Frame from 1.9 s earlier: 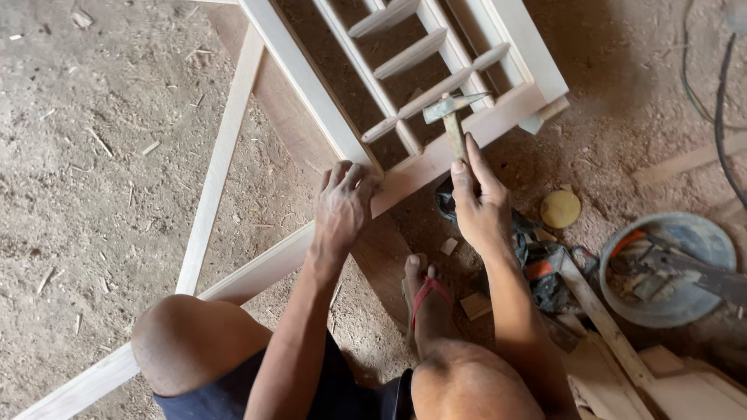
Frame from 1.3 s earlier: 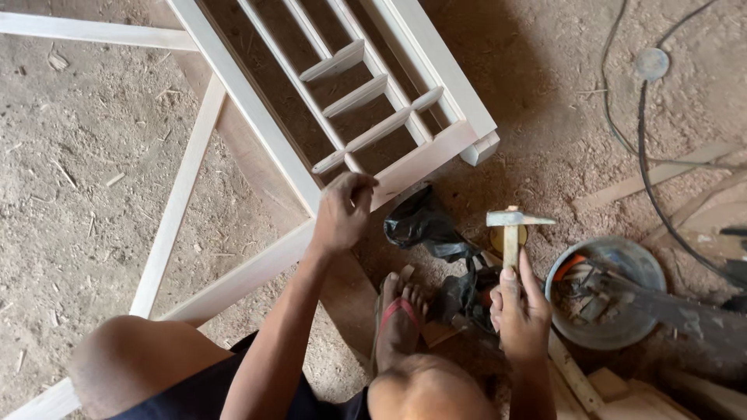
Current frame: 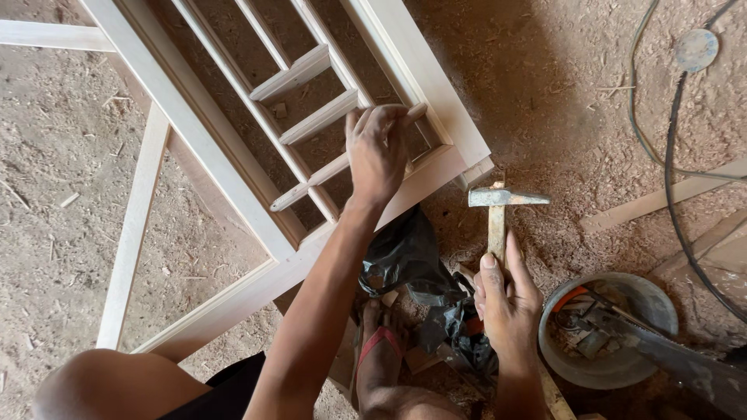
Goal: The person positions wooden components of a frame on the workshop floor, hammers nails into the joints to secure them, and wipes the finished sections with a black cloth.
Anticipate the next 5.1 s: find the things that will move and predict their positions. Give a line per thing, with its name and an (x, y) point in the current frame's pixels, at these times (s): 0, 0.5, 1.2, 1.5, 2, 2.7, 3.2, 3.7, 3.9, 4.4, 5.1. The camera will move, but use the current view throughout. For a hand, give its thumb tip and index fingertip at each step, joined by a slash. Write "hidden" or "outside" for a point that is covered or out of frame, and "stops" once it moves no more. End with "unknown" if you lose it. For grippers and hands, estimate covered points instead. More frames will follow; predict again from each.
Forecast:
hammer with wooden handle: (497, 226) (503, 210) (478, 124) (459, 109) (434, 109) (434, 100) (426, 111) (438, 106) (437, 109) (431, 113) (499, 156)
left hand: (406, 116)/(405, 113) (416, 97)/(417, 99) (415, 104)/(417, 96) (416, 106)/(418, 99) (416, 111)/(391, 75) (408, 122)/(374, 71) (402, 127)/(366, 73) (394, 123)/(380, 75) (396, 123)/(383, 78) (397, 125)/(388, 80) (396, 293)/(405, 298)
right hand: (486, 265)/(507, 229) (490, 251)/(513, 214) (483, 173)/(502, 134) (471, 157)/(483, 121) (465, 151)/(456, 113) (463, 145)/(458, 104) (455, 151)/(448, 113) (457, 157)/(456, 118) (462, 155)/(457, 119) (463, 159)/(451, 119) (483, 190)/(509, 161)

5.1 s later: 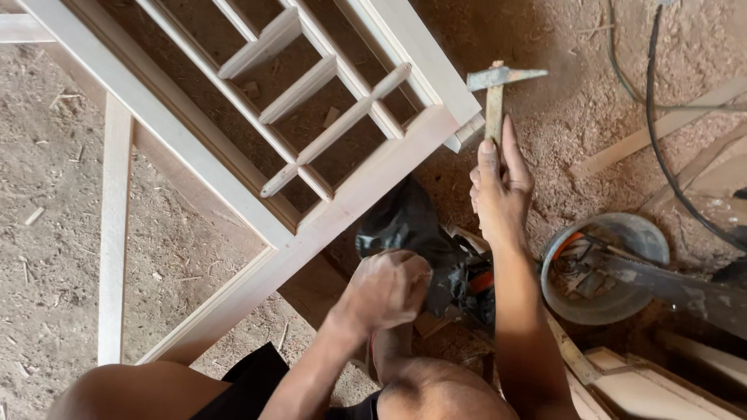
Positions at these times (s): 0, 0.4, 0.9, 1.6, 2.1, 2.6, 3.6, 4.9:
hammer with wooden handle: (495, 108) (467, 156) (437, 204) (504, 257) (492, 265) (468, 255) (462, 239) (488, 216)
black plastic bag: (399, 228) (401, 206) (410, 232) (457, 229) (449, 225) (427, 208) (414, 219) (414, 243)
left hand: (404, 264)/(414, 267) (411, 244)/(414, 225) (423, 288)/(428, 277) (436, 226)/(440, 198) (442, 255)/(452, 246) (425, 231)/(426, 225) (411, 237)/(409, 233) (380, 207)/(390, 200)
right hand: (482, 146)/(504, 113) (444, 198)/(457, 203) (434, 240)/(450, 243) (475, 287)/(501, 296) (473, 295)/(493, 295) (458, 283)/(470, 282) (452, 271)/(462, 272) (461, 257)/(474, 258)

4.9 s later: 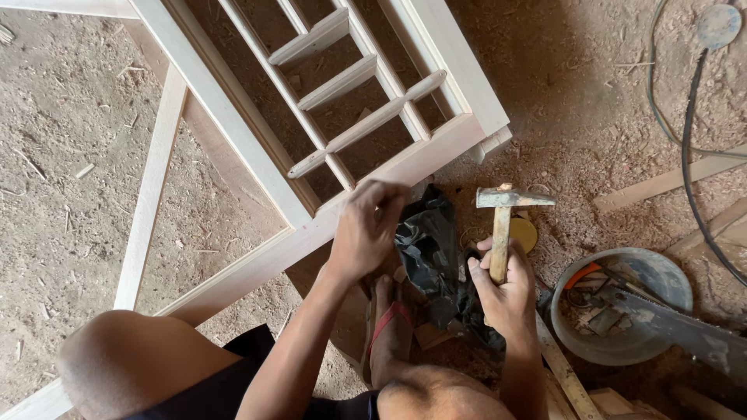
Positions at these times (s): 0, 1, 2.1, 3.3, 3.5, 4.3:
hammer with wooden handle: (502, 226) (502, 205) (431, 124) (423, 105) (429, 117) (424, 128)
left hand: (398, 201)/(408, 196) (422, 130)/(423, 129) (424, 136)/(390, 99) (418, 141)/(397, 109) (403, 147)/(389, 104) (408, 148)/(389, 99)
right hand: (471, 263)/(483, 266) (477, 244)/(486, 247) (460, 166)/(459, 128) (451, 150)/(447, 109) (462, 156)/(456, 112) (461, 170)/(451, 123)

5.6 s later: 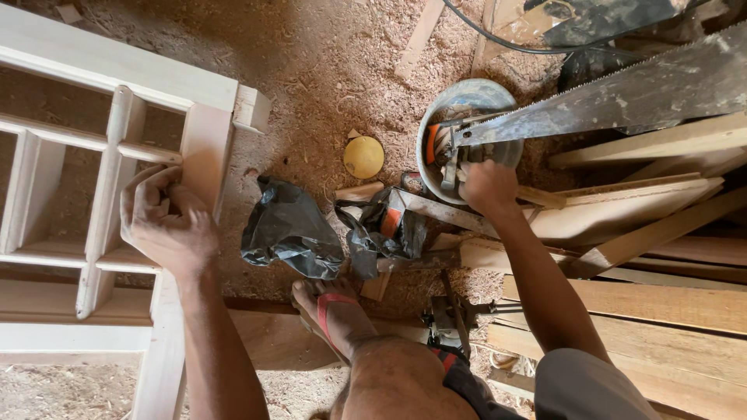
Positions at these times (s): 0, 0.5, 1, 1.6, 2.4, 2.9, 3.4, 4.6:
hammer with wooden handle: (496, 187) (491, 184) (508, 173) (499, 155) (404, 175) (224, 144) (1, 176) (0, 151)
thin metal nail punch: hidden hidden hidden (474, 141) hidden hidden (123, 160) (118, 158)
left hand: (161, 193)/(177, 176) (163, 188)/(175, 172) (159, 184)/(163, 171) (386, 227)/(389, 215) (154, 193)/(162, 182) (134, 163)/(140, 161) (147, 162)/(147, 156) (148, 161)/(144, 152)
right hand: (470, 181)/(473, 179) (464, 174)/(466, 179) (489, 179)/(492, 177) (480, 166)/(483, 163) (378, 179)/(377, 166) (239, 163)/(208, 118) (18, 153)/outside (73, 131)/(33, 130)

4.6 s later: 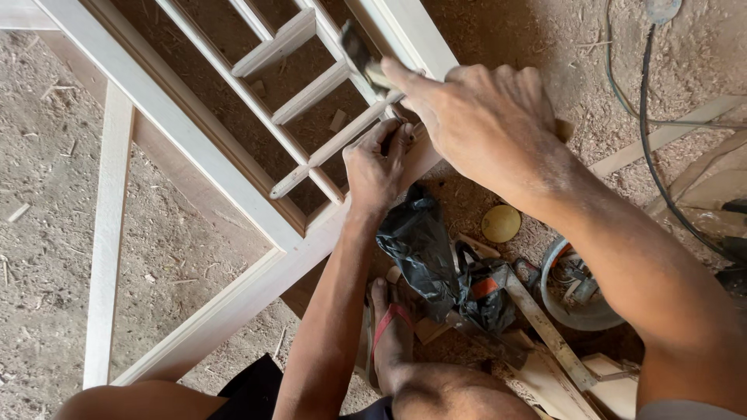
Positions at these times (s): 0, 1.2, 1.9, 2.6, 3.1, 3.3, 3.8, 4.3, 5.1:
hammer with wooden handle: (383, 75) (387, 137) (371, 162) (324, 169) (372, 167) (379, 170) (371, 175) (332, 177) (344, 169)
thin metal nail punch: (390, 114) hidden (284, 177) (269, 172) (255, 168) (266, 169) (288, 171) stops
left hand: (408, 130)/(405, 121) (274, 192)/(280, 190) (270, 171)/(282, 183) (261, 168)/(276, 173) (263, 187)/(266, 175) (271, 172)/(277, 177) (281, 168)/(284, 179) (283, 166)/(288, 175) (274, 168)/(281, 180)
right hand: (440, 95)/(406, 75) (409, 169)/(406, 130) (390, 190)/(386, 156) (345, 196)/(340, 159) (379, 197)/(384, 161) (384, 199)/(390, 162) (377, 202)/(382, 164) (352, 200)/(351, 165) (352, 197)/(355, 157)

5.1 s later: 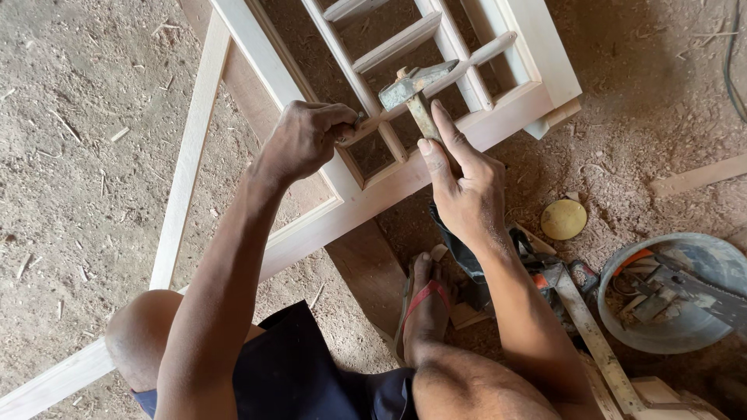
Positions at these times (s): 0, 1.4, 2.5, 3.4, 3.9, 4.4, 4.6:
hammer with wooden handle: (423, 114) (413, 124) (393, 127) (617, 89) (605, 54) (506, 36) (497, 46)
thin metal nail punch: (358, 120) (356, 123) (354, 129) (468, 68) (474, 70) (474, 71) hidden
left hand: (346, 116)/(351, 130) (337, 120)/(351, 129) (338, 119)/(347, 132) (481, 82)/(479, 85) (487, 81)/(488, 85) (486, 84)/(487, 80) (485, 86)/(487, 79)
right hand: (425, 145)/(436, 103) (418, 155)/(426, 114) (411, 155)/(416, 116) (595, 124)/(637, 80) (595, 98)/(627, 55) (532, 60)/(522, 24) (526, 56)/(508, 27)

